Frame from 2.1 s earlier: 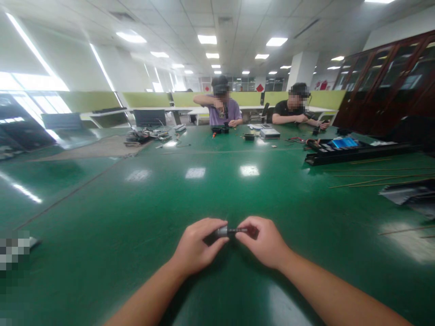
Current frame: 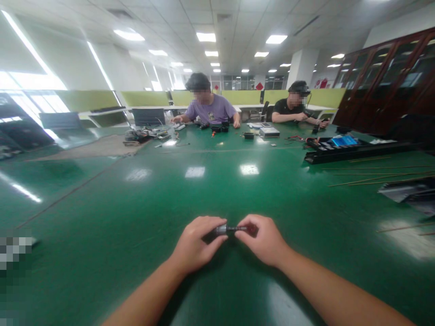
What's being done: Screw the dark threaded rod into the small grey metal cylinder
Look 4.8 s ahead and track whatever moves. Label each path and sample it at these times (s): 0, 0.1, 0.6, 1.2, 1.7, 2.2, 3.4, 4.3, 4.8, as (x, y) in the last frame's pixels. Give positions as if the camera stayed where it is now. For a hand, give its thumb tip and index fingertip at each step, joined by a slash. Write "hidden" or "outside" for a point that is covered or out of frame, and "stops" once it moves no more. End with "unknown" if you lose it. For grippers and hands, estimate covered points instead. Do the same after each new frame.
right hand: (238, 234)/(238, 233) (238, 233)/(238, 232) (239, 233)/(239, 232) (240, 232)/(240, 231) (240, 231)/(240, 231) (240, 231)/(241, 230) (242, 229)/(243, 229) (242, 221)/(256, 240) (240, 222)/(254, 240)

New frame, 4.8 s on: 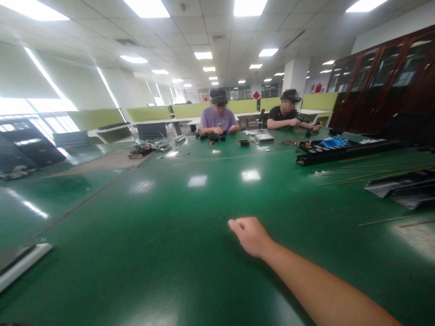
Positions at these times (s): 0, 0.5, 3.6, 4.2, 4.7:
right hand: (229, 222)/(242, 237) (223, 235)/(223, 237) (232, 223)/(231, 217) (236, 236)/(228, 223) (232, 236)/(228, 223)

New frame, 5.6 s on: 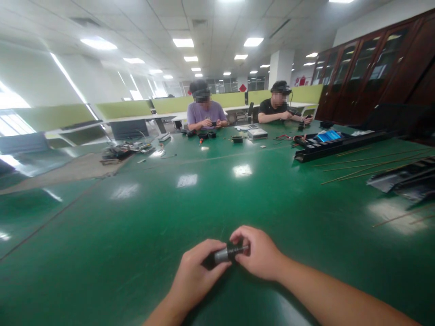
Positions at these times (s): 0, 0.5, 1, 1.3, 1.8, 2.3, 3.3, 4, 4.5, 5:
right hand: (241, 257)/(232, 244) (243, 256)/(232, 244) (241, 260)/(231, 245) (239, 259)/(231, 246) (236, 260)/(230, 251) (234, 260)/(232, 256) (234, 261)/(234, 256) stops

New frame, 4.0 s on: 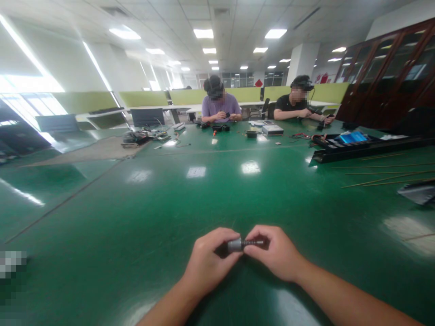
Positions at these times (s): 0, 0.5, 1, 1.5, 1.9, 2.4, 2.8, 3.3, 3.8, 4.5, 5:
left hand: (238, 250)/(240, 239) (238, 249)/(240, 239) (239, 248)/(240, 239) (238, 249)/(239, 238) (238, 247)/(238, 237) (238, 248)/(238, 235) (238, 246)/(238, 233) stops
right hand: (247, 249)/(247, 248) (246, 247)/(247, 247) (247, 247)/(248, 247) (248, 246)/(250, 247) (249, 245)/(251, 246) (250, 244)/(252, 245) (250, 243)/(251, 244) (250, 242)/(251, 243) stops

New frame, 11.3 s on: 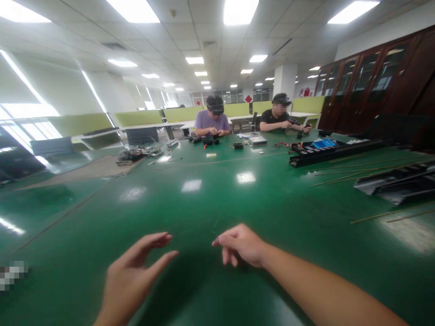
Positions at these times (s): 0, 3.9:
left hand: (189, 251)/(181, 232) (225, 233)/(225, 222)

